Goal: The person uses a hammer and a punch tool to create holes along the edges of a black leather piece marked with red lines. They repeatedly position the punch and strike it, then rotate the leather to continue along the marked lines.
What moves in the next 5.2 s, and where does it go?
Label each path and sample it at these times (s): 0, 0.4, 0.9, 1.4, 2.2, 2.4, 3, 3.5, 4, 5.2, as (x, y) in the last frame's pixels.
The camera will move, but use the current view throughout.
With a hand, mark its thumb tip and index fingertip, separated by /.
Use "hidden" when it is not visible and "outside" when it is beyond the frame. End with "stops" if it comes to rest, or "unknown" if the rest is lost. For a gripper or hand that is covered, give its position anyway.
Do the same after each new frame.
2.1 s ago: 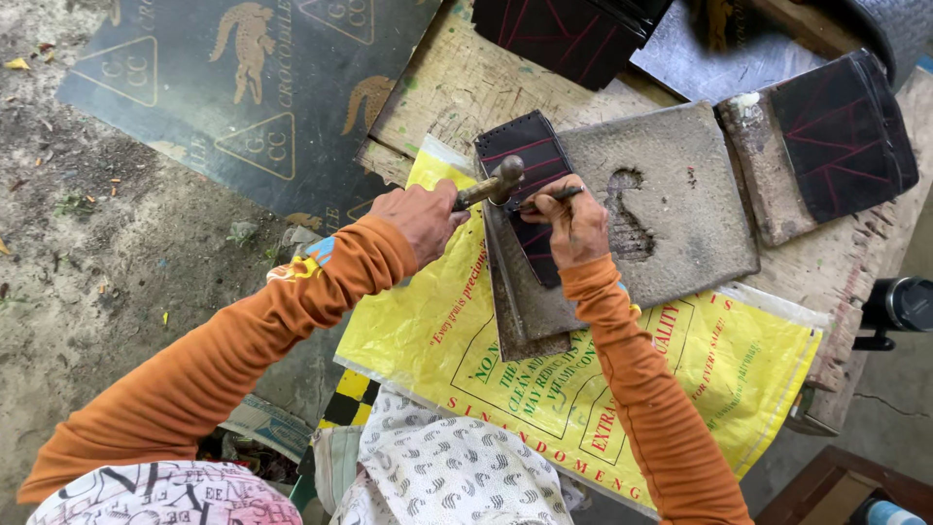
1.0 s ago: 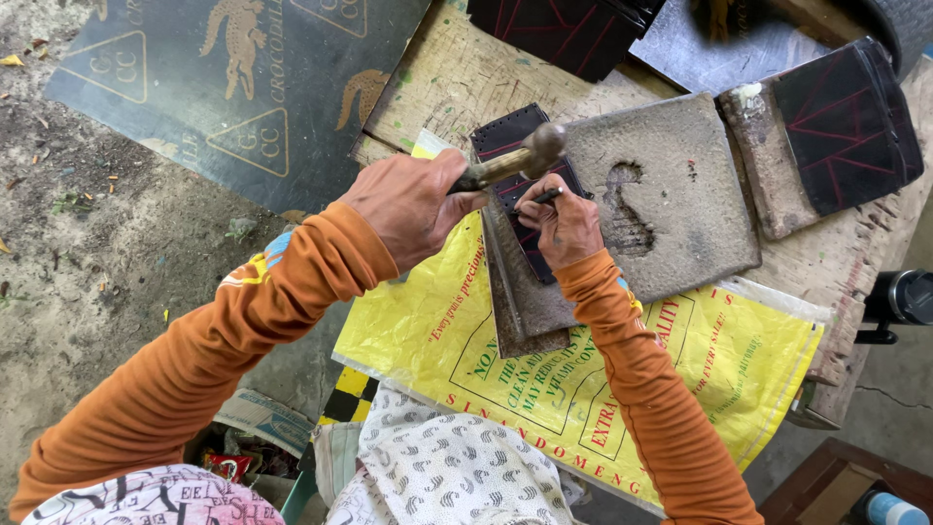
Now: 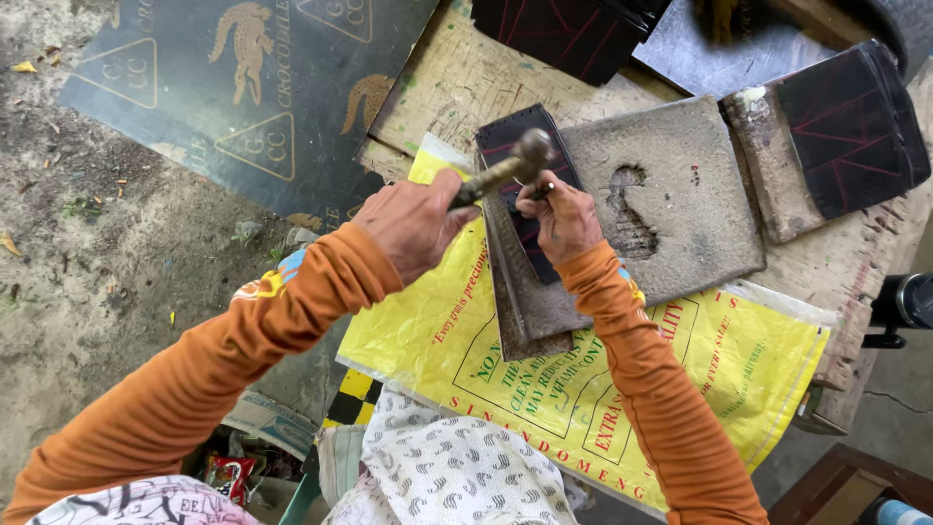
ball-peen hammer: (493, 176) (476, 184) (472, 152) (495, 159) (537, 181) (497, 180) (477, 186) (511, 185) (520, 203) (494, 187)
metal punch tool: (535, 193) (551, 194) (543, 201) (538, 202) (537, 199) (537, 198) (548, 208) (541, 211) hidden (550, 221)
left hand: (469, 214)/(447, 197) (459, 213)/(433, 203) (456, 185)/(430, 180) (477, 191)/(445, 187) (518, 216)/(488, 199) (469, 221)/(443, 204) (462, 216)/(438, 208) (512, 213)/(490, 193) (494, 231)/(472, 213) (480, 217)/(450, 203)
right hand: (533, 191)/(526, 191) (540, 188)/(538, 194) (536, 198)/(534, 204) (534, 197)/(533, 206) (528, 200)/(525, 186) (525, 202)/(529, 200) (542, 208)/(538, 213) (537, 207)/(534, 209) (530, 208)/(526, 202) (541, 218)/(541, 222)

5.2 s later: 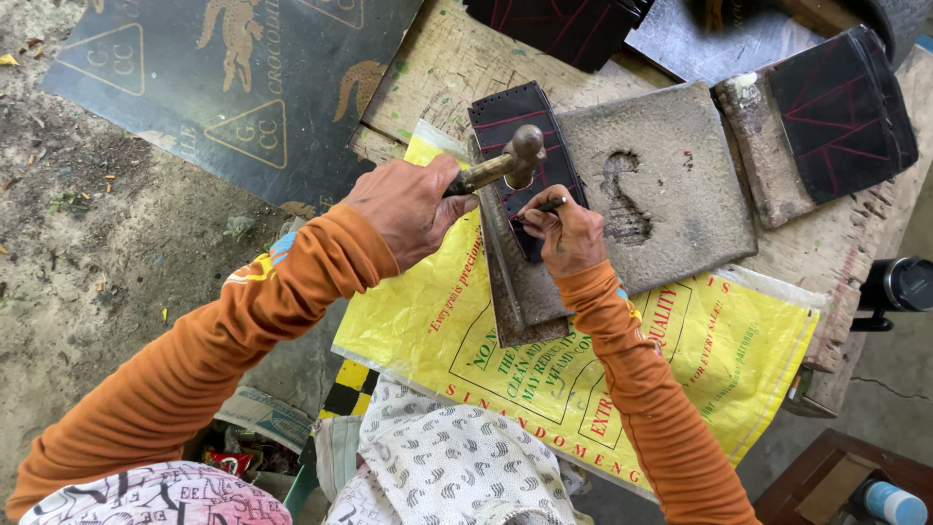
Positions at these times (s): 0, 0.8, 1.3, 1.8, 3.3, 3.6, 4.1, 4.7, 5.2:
ball-peen hammer: (487, 171) (518, 200) (480, 179) (471, 182) (477, 181) (478, 185) (475, 182) (474, 181) (492, 159)
metal punch tool: (544, 207) (540, 193) (537, 185) (548, 196) (539, 200) (551, 201) (546, 205) (543, 194) (539, 195)
narrow black leather piece with red lines: (536, 172) (536, 172) (530, 147) (529, 139) stops
left hand: (473, 201)/(443, 188) (505, 229)/(482, 206) (467, 204)/(441, 193) (461, 207)/(436, 198) (470, 204)/(441, 200) (470, 206)/(443, 202) (470, 205)/(439, 202) (469, 204)/(439, 200) (485, 185)/(453, 180)
right hand: (535, 204)/(535, 208) (536, 216)/(528, 201) (530, 184)/(532, 188) (539, 194)/(536, 200) (527, 196)/(528, 204) (539, 198)/(536, 201) (535, 200)/(535, 206) (535, 192)/(533, 198) (529, 190)/(528, 197)

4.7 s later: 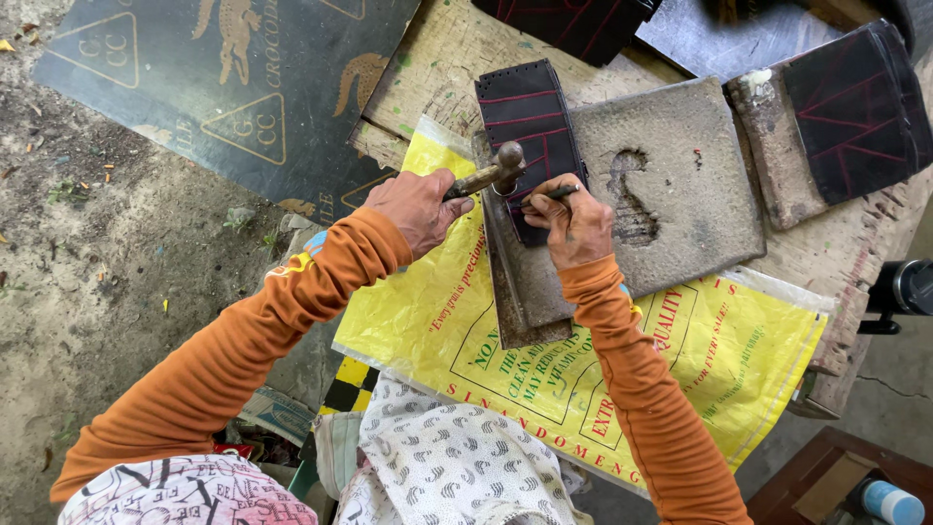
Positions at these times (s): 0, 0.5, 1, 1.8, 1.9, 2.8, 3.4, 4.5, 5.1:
ball-peen hammer: (478, 179) (498, 159) (572, 144) (474, 177) (471, 173) (458, 208) (490, 222) (483, 220) (488, 198)
metal punch tool: (550, 194) (545, 194) (543, 195) (575, 204) (588, 216) (553, 228) (602, 206) (561, 245) (545, 212)
narrow black leather piece with red lines: (534, 147) (534, 147) (534, 147) (534, 147) (534, 147) (547, 142) (563, 132) (542, 148) (531, 130)
left hand: (473, 203)/(443, 198) (490, 185)/(457, 180) (555, 184)/(517, 163) (464, 202)/(436, 195) (460, 200)/(431, 191) (451, 234)/(427, 229) (470, 247)/(447, 234) (467, 243)/(441, 233) (473, 221)/(441, 211)
right hand: (541, 191)/(539, 197) (535, 189)/(533, 196) (531, 194)/(531, 196) (567, 197)/(564, 202) (576, 214)/(573, 217) (547, 229)/(550, 215) (582, 194)/(578, 209) (542, 242)/(547, 229) (522, 226)/(546, 209)

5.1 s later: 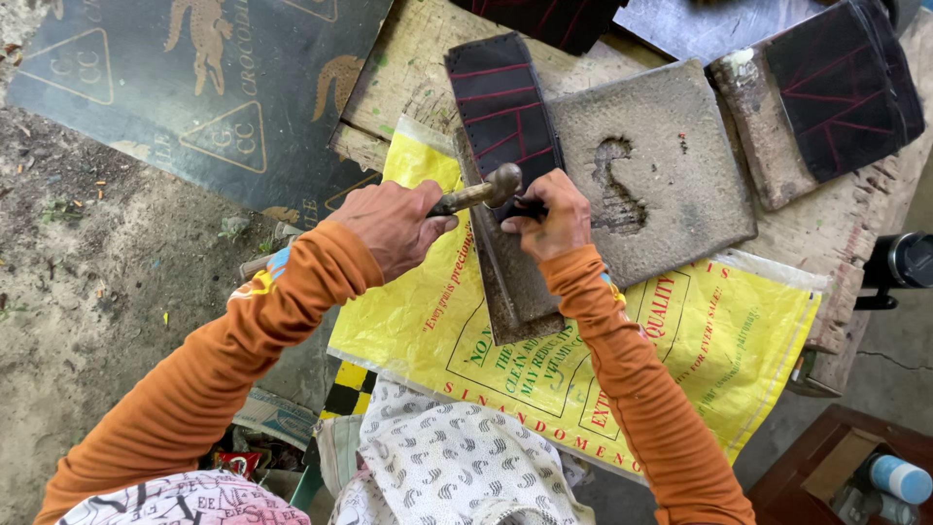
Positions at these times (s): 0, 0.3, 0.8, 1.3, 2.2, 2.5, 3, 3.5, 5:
ball-peen hammer: (466, 197) (463, 184) (466, 183) (465, 182) (463, 178) (463, 178) (466, 177) (464, 181) (611, 91)
metal punch tool: (528, 207) (553, 193) (544, 195) (541, 193) (544, 197) (535, 198) (534, 198) (520, 194) hidden
left hand: (452, 221)/(421, 212) (445, 204)/(422, 197) (449, 207)/(425, 197) (452, 206)/(428, 197) (451, 204)/(424, 195) (450, 204)/(425, 194) (451, 205)/(425, 196) (453, 202)/(431, 195) (553, 201)/(527, 154)
right hand: (506, 222)/(528, 203) (531, 198)/(540, 192) (532, 196)/(529, 191) (528, 194)/(528, 193) (532, 195)/(530, 194) (523, 197)/(520, 197) (520, 197)/(518, 197) (502, 193)/(512, 199) (524, 206)/(520, 191)

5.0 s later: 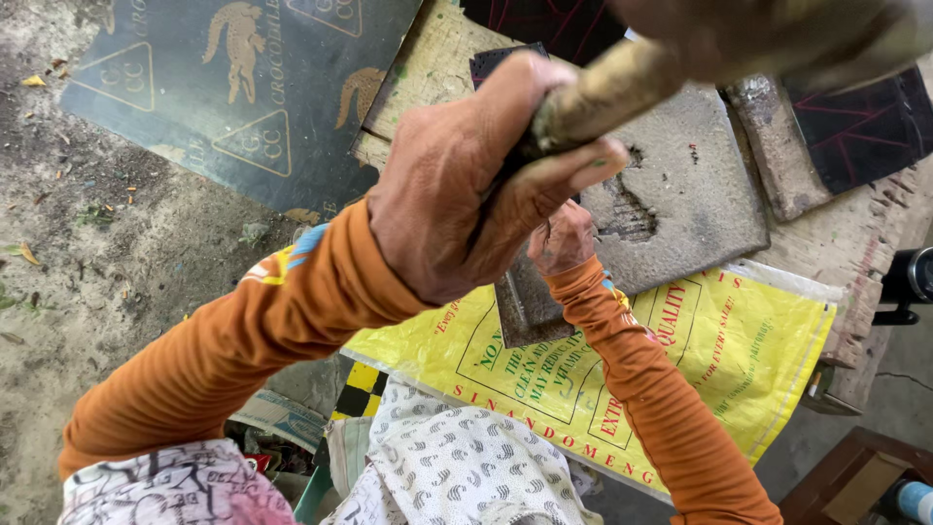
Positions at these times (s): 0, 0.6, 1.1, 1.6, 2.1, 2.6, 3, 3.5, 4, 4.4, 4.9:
ball-peen hammer: (612, 90) (479, 177) (460, 154) (461, 150) (516, 165) (501, 159) (486, 150) (493, 153) (518, 165) (520, 176) (475, 172)
metal punch tool: hidden (544, 204) (540, 181) (541, 178) (541, 179) (542, 180) (542, 181) (540, 186) (531, 190) (538, 179) (544, 166)
narrow black leather piece with red lines: (499, 64) (499, 64) (499, 64) (499, 64) (499, 64) (499, 64) (499, 64) (499, 64) (499, 64) (499, 64) (523, 103)
left hand: (558, 192)/(535, 150) (469, 200)/(443, 189) (457, 177)/(426, 176) (455, 177)/(421, 173) (514, 189)/(473, 172) (493, 190)/(458, 168) (471, 183)/(442, 167) (478, 185)/(446, 167) (510, 192)/(475, 170) (526, 189)/(498, 167) (460, 199)/(436, 187)
right hand: (535, 211)/(532, 196) (529, 197)/(538, 201) (528, 177)/(530, 185) (524, 177)/(528, 184) (516, 178)/(517, 179) (508, 182)/(512, 179) (532, 181)/(535, 188) (527, 185)/(532, 190) (515, 189)/(522, 188) (518, 189)/(521, 172) (523, 164)/(530, 171)

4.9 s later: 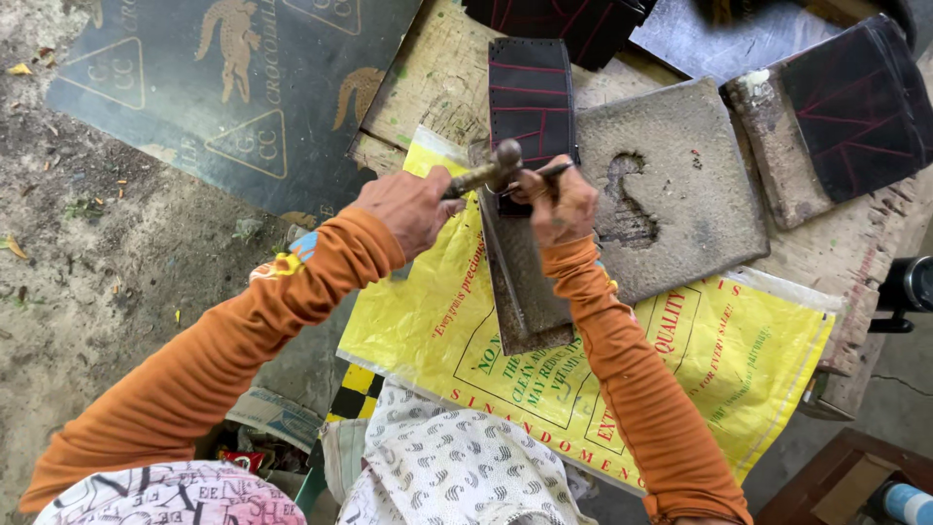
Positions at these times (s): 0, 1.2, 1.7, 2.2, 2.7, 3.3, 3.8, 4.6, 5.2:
ball-peen hammer: (475, 178) (465, 98) (464, 102) (481, 117) (498, 128) (514, 141) (524, 144) (518, 142) (461, 120)
metal punch tool: (545, 172) (542, 204) (535, 201) (538, 208) (542, 223) (597, 185) (551, 201) stops
left hand: (460, 205)/(435, 192) (493, 142)/(466, 126) (504, 154)/(473, 124) (509, 184)/(495, 123) (507, 190)/(495, 155) (509, 192)/(498, 148) (511, 192)/(499, 159) (510, 190)/(501, 150) (467, 156)/(439, 161)
right hand: (524, 170)/(531, 177) (521, 217)/(531, 186) (538, 204)/(534, 196) (549, 210)/(539, 200) (533, 221)/(534, 198) (580, 180)/(560, 181) (538, 198)/(534, 194) (535, 195)/(532, 201) (531, 199)/(530, 200)

